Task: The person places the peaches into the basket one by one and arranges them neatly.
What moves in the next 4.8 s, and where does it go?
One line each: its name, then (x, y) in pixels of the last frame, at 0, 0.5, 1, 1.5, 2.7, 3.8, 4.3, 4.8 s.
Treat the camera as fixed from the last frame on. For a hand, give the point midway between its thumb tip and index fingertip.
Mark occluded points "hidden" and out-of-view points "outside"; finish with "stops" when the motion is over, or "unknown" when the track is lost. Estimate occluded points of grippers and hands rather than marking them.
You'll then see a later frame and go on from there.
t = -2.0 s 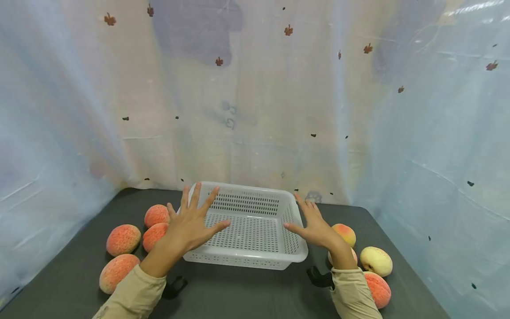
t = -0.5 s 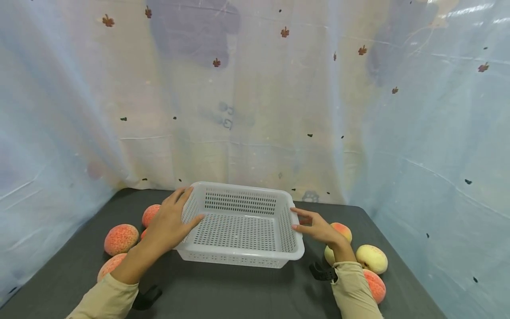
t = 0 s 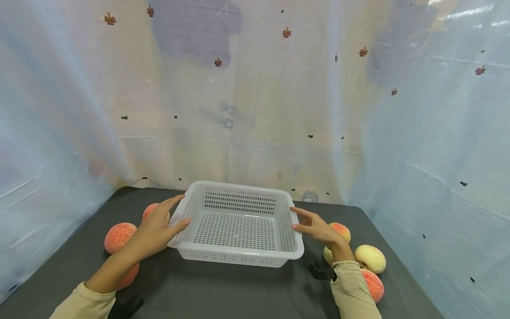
speckled red-orange peach: (121, 273) (121, 273) (121, 273) (121, 273) (121, 273) hidden hidden (128, 253)
left hand: (184, 207) (167, 217) (149, 221) (135, 229) (110, 258) unknown

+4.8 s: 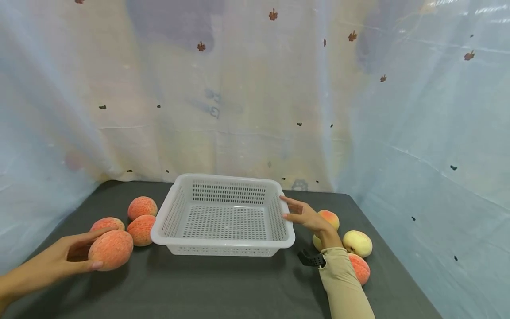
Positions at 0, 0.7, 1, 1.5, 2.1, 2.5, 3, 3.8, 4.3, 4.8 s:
speckled red-orange peach: (111, 251) (122, 229) (128, 225) (138, 216) (152, 207) (160, 203) (169, 197) (191, 190) (198, 189) (202, 185)
left hand: (102, 242) (114, 225) (119, 221) (130, 212) (146, 203) (155, 199) (166, 194) (186, 185) (195, 184) (201, 181)

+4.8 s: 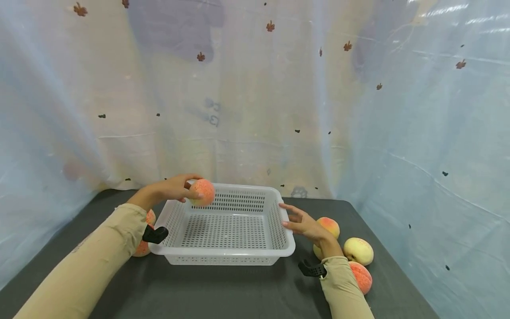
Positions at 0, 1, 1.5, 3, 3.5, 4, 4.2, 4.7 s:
speckled red-orange peach: (202, 192) (200, 203) (197, 205) (194, 210) stops
left hand: (200, 188) (198, 199) (195, 201) (196, 196) (193, 189) (187, 184) (183, 185) (169, 186)

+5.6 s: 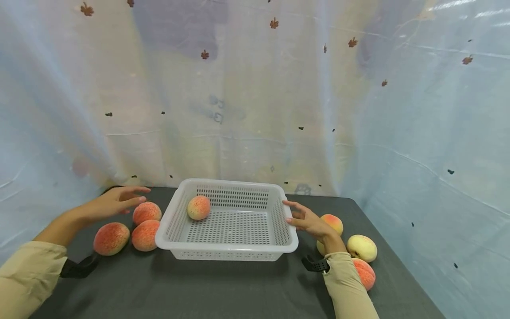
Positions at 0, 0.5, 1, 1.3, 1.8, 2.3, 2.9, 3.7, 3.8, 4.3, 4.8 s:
speckled red and yellow peach: (112, 239) (112, 239) (112, 239) (112, 239) (112, 239) (113, 239) (106, 230) (111, 208) (115, 206) (132, 201) (146, 198)
left hand: (143, 195) (119, 197) (109, 205) (107, 215) (109, 221) (112, 227) (101, 225) (102, 198) (107, 196) (125, 193) (140, 190)

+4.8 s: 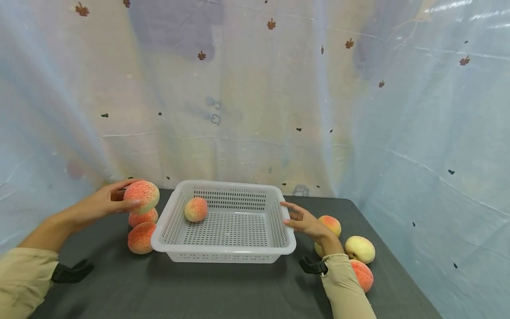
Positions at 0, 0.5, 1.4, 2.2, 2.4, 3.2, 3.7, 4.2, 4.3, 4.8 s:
speckled red and yellow peach: (141, 197) (157, 195) (185, 182) (201, 180) (204, 180) (215, 189) (219, 188) (220, 195) (219, 198) (218, 209)
left hand: (136, 191) (154, 190) (183, 177) (199, 174) (202, 174) (214, 184) (217, 184) (218, 192) (218, 195) (217, 206)

